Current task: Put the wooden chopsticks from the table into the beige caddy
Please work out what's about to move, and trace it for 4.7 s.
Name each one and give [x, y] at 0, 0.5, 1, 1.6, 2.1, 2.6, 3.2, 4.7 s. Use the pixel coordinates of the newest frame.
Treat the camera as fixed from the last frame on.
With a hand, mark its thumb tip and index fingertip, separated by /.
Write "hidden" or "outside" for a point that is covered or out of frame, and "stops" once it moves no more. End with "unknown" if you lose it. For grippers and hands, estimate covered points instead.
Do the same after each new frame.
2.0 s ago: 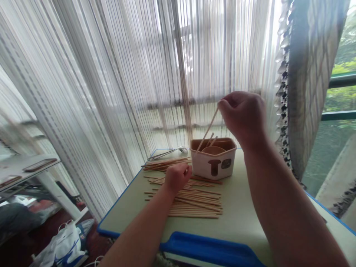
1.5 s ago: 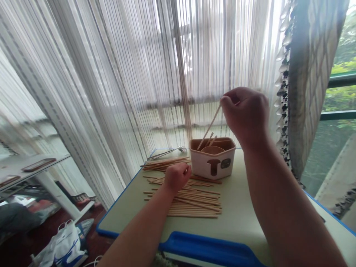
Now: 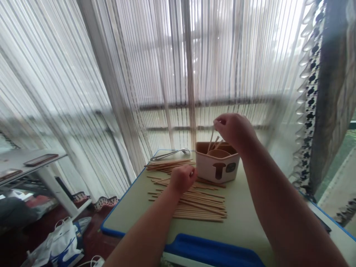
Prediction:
wooden chopstick: hidden hidden hidden [189, 165] [189, 163] [191, 162] [193, 166] [221, 130]
left hand: [195, 170]/[192, 176] [194, 174]/[195, 170] [190, 168]/[195, 161] [190, 166]/[195, 160] [189, 165]/[192, 152] [191, 166]/[194, 156] [194, 167]/[197, 164] [196, 167]/[196, 160]
right hand: [217, 122]/[215, 124] [211, 130]/[211, 127] [213, 130]/[213, 130] [208, 132]/[209, 133] [206, 134]/[207, 135] [205, 136]/[207, 137] [190, 151]/[191, 151] [241, 107]/[237, 109]

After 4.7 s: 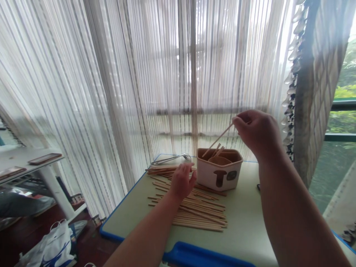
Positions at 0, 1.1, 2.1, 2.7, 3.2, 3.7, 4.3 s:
wooden chopstick: [219, 138] [218, 153] hidden hidden hidden hidden hidden
left hand: [195, 173]/[195, 165] [195, 175]/[195, 179] [201, 191]/[196, 182] [196, 184]/[195, 183] [201, 193]/[197, 187] [200, 190]/[198, 188] [200, 189]/[197, 188]
right hand: [237, 118]/[234, 119] [215, 138]/[218, 141] [205, 135]/[208, 138] [209, 135]/[212, 138] [211, 137]/[214, 140] [209, 139]/[212, 143] [205, 142]/[208, 146]

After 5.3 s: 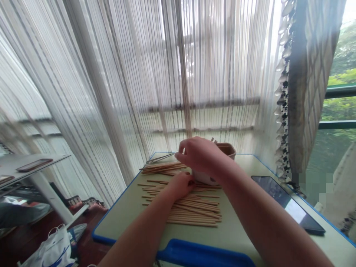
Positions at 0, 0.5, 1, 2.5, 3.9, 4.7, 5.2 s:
wooden chopstick: hidden hidden hidden [191, 168] [202, 144] [210, 137] [205, 145]
left hand: [195, 185]/[195, 184] [195, 186]/[195, 184] [196, 186]/[196, 186] [191, 173]/[192, 170] [189, 170]/[190, 170] [194, 175]/[193, 178] [200, 191]/[195, 189]
right hand: [179, 155]/[182, 156] [183, 155]/[185, 154] [205, 133]/[209, 136] [195, 159]/[193, 154] [215, 116]/[212, 118] [216, 120]/[215, 119] [211, 125]/[213, 126]

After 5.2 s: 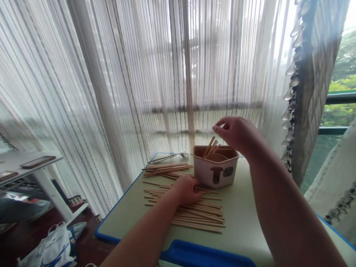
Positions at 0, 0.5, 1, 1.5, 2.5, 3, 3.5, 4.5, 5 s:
wooden chopstick: hidden hidden [201, 188] [202, 189] [185, 153] [188, 135] [183, 130] [207, 155] hidden
left hand: [201, 192]/[197, 190] [205, 199]/[201, 192] [203, 192]/[201, 192] [205, 192]/[203, 191] [192, 152]/[191, 154] [185, 125]/[185, 128] [180, 123]/[180, 125] [213, 151]/[209, 151] [213, 195]/[211, 196]
right hand: [215, 128]/[216, 129] [212, 129]/[214, 131] [213, 132]/[214, 132] [226, 178]/[227, 173] [246, 171]/[244, 179] [241, 169]/[233, 173] unknown

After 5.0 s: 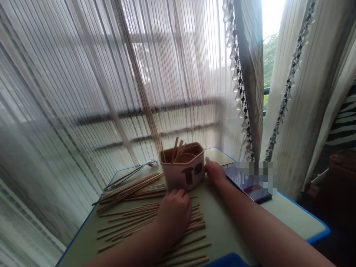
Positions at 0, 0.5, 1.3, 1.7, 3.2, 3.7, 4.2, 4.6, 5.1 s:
wooden chopstick: hidden hidden [181, 177] [131, 125] hidden hidden hidden [168, 142] [156, 130]
left hand: [190, 201]/[189, 203] [187, 195]/[188, 197] [182, 181]/[186, 176] [117, 120]/[108, 115] unknown

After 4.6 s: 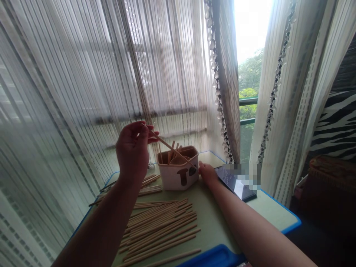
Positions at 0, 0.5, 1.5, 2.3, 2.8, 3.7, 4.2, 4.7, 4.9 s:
wooden chopstick: [168, 145] [158, 135] [167, 140] [168, 140] [131, 143] [92, 114] [151, 133] [159, 146] [158, 147]
left hand: [146, 127]/[145, 125] [124, 124]/[120, 122] [156, 134]/[151, 131] [156, 133]/[151, 130] [120, 143]/[78, 119] [147, 135]/[148, 139] [167, 152]/[164, 158] [165, 152]/[163, 151] [160, 152]/[162, 147]

